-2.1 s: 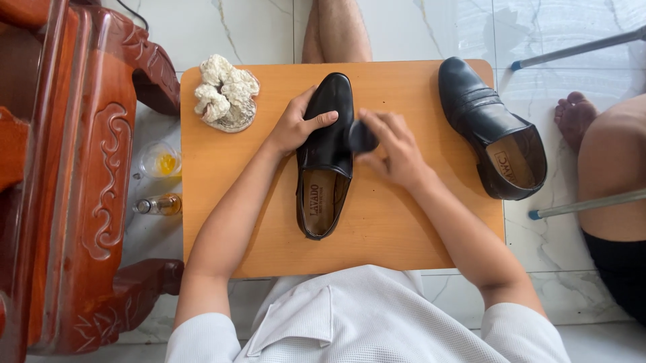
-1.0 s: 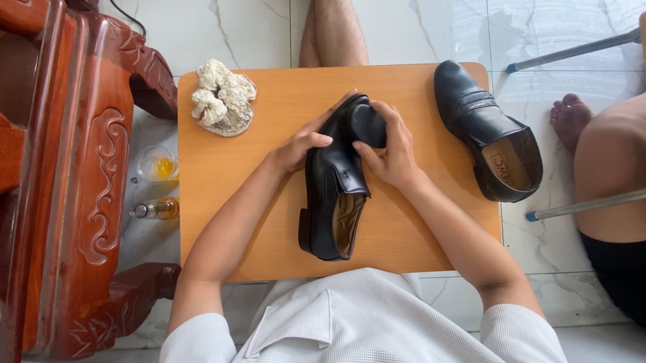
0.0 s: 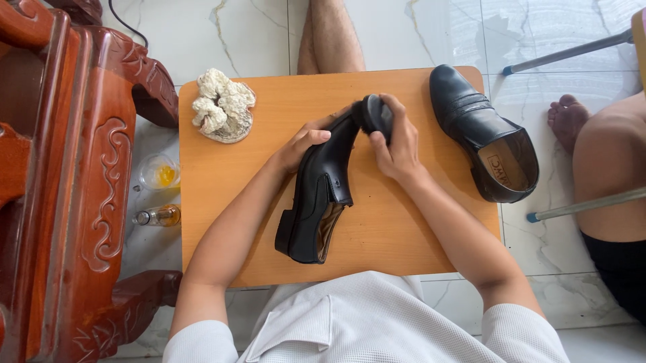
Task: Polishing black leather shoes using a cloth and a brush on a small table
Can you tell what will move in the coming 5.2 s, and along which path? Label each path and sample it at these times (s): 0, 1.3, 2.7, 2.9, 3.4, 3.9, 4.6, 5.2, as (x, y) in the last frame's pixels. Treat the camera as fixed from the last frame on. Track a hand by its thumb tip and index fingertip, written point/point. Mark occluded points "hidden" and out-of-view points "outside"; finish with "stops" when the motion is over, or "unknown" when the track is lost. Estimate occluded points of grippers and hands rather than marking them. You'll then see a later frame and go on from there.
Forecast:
small round black shoe brush: (372, 116) (355, 133) (374, 116) (370, 118) (370, 118) (370, 120) (364, 126) (366, 129)
left hand: (330, 132)/(354, 107) (320, 127)/(345, 95) (330, 126)/(351, 95) (331, 127)/(352, 95) (330, 127)/(351, 98) stops
right hand: (370, 142)/(374, 100) (351, 153)/(365, 113) (362, 133)/(384, 97) (361, 133)/(380, 98) (361, 135)/(381, 99) (360, 139)/(380, 104) (358, 144)/(376, 109) (359, 148)/(376, 114)

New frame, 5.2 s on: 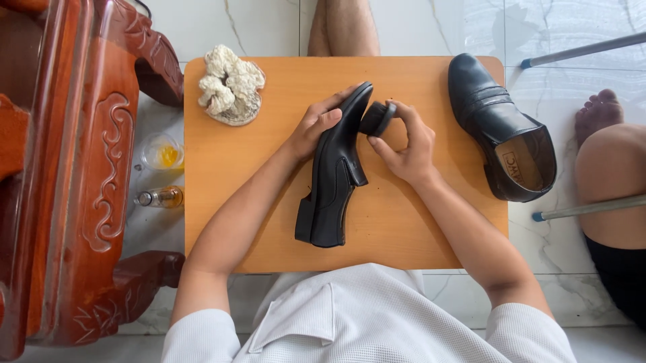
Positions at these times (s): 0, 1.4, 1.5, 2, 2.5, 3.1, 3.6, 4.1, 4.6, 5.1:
small round black shoe brush: (378, 119) (381, 134) (366, 128) (373, 129) (389, 129) (370, 125) (367, 128) (380, 133) (379, 127) (376, 126)
right hand: (368, 138)/(389, 104) (366, 149)/(386, 107) (364, 151)/(383, 110) (365, 148)/(383, 109) (372, 148)/(392, 106) (365, 145)/(385, 106) (361, 148)/(378, 110) (364, 148)/(384, 110) (365, 144)/(386, 107) (363, 141)/(383, 106)

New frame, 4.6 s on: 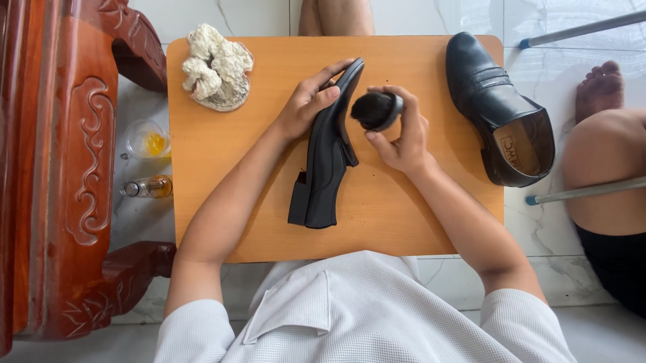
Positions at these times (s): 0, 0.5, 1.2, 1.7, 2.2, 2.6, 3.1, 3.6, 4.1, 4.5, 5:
small round black shoe brush: (376, 110) (373, 108) (366, 101) (366, 99) (365, 101) (373, 110) (375, 96) (376, 104) (376, 104) (364, 107) (371, 120)
right hand: (362, 128)/(384, 88) (359, 125)/(381, 87) (356, 120)/(377, 84) (359, 118)/(378, 84) (361, 123)/(377, 87) (361, 125)/(382, 90) (361, 114)/(386, 81) (363, 119)/(386, 83) (362, 122)/(383, 86) (361, 127)/(380, 88) (356, 138)/(377, 97)

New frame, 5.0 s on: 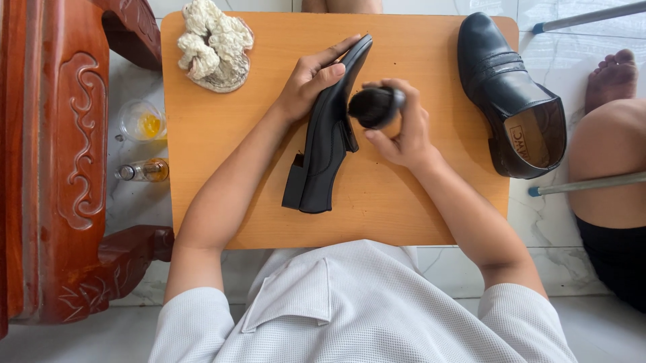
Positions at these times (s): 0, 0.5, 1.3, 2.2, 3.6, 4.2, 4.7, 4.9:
black leather loafer with LAVADO insole: (325, 128) (323, 131) (324, 129) (321, 131) (320, 136) (316, 136) (310, 136) (301, 138)
small round black shoe brush: (376, 107) (363, 113) (366, 117) (360, 102) (383, 67) (381, 68) (362, 92) (333, 143)
left hand: (340, 73)/(358, 41) (339, 73)/(358, 44) (340, 73)/(360, 43) (339, 73)/(360, 44) (336, 81)/(362, 53) (339, 74)/(359, 48) (332, 73)/(358, 49) (325, 73)/(355, 48)
right hand: (360, 126)/(383, 82) (356, 129)/(367, 89) (357, 136)/(373, 88) (359, 125)/(372, 81) (362, 99)/(388, 60) (364, 107)/(389, 51) (352, 131)/(366, 73) (337, 161)/(342, 100)

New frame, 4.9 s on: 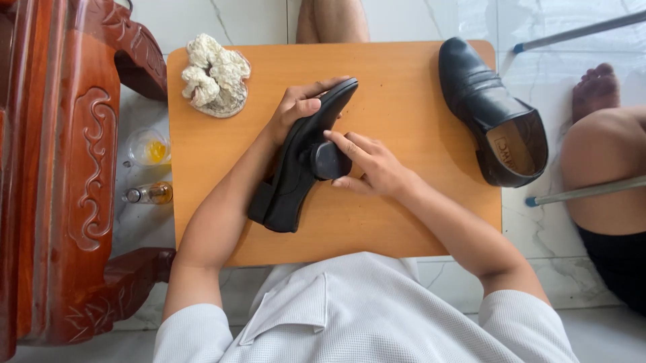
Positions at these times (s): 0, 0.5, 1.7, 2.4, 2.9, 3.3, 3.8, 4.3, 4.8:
black leather loafer with LAVADO insole: (299, 157) (303, 155) (311, 152) (309, 155) (304, 158) (313, 161) (306, 165) (308, 161) (310, 159)
small round black shoe brush: (328, 160) (342, 124) (349, 117) (343, 127) (369, 95) (374, 91) (344, 133) (376, 82) (357, 116)
left hand: (318, 99)/(345, 76) (313, 96)/(341, 71) (320, 93)/(343, 70) (320, 94)/(343, 72) (316, 114)/(344, 96) (311, 124)/(346, 102) (313, 127)/(343, 104) (315, 129)/(349, 100) (315, 123)/(344, 104)
right hand: (333, 177)/(334, 121) (336, 158)/(345, 105) (340, 143)/(356, 93) (340, 143)/(357, 90) (354, 127)/(378, 74) (360, 116)/(386, 72) (338, 150)/(354, 97) (363, 112)/(385, 71) (346, 134)/(369, 83)

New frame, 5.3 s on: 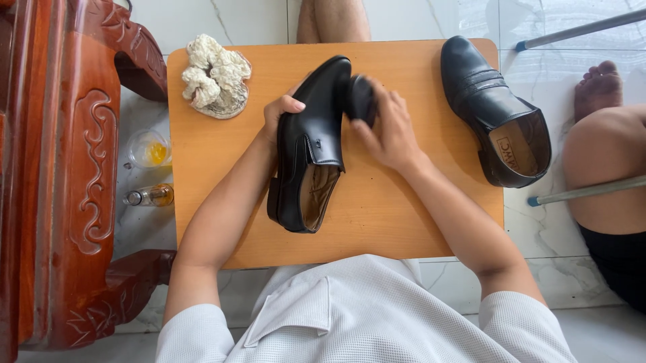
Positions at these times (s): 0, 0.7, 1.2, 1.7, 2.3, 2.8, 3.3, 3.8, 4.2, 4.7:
black leather loafer with LAVADO insole: (308, 145) (313, 156) (325, 150) (329, 146) (321, 155) (317, 155) (324, 157) stops
small round black shoe brush: (359, 100) (361, 111) (356, 161) (371, 107) (369, 127) (359, 138) (378, 100) (372, 112) (377, 97) (366, 118)
left hand: (310, 100)/(332, 71) (323, 121)/(331, 91) (331, 104)/(327, 84) (333, 97)/(328, 79) (338, 110)/(339, 95) (339, 112)/(337, 97) (345, 117)/(344, 99) (346, 115)/(345, 95) (348, 115)/(346, 94) (343, 110)/(341, 91)
right hand: (350, 128)/(368, 80) (356, 142)/(364, 102) (354, 180)/(357, 139) (364, 135)/(371, 108) (355, 154)/(370, 109) (348, 161)/(363, 105) (366, 131)/(380, 77) (365, 131)/(371, 87) (368, 118)/(381, 72) (354, 145)/(368, 90)

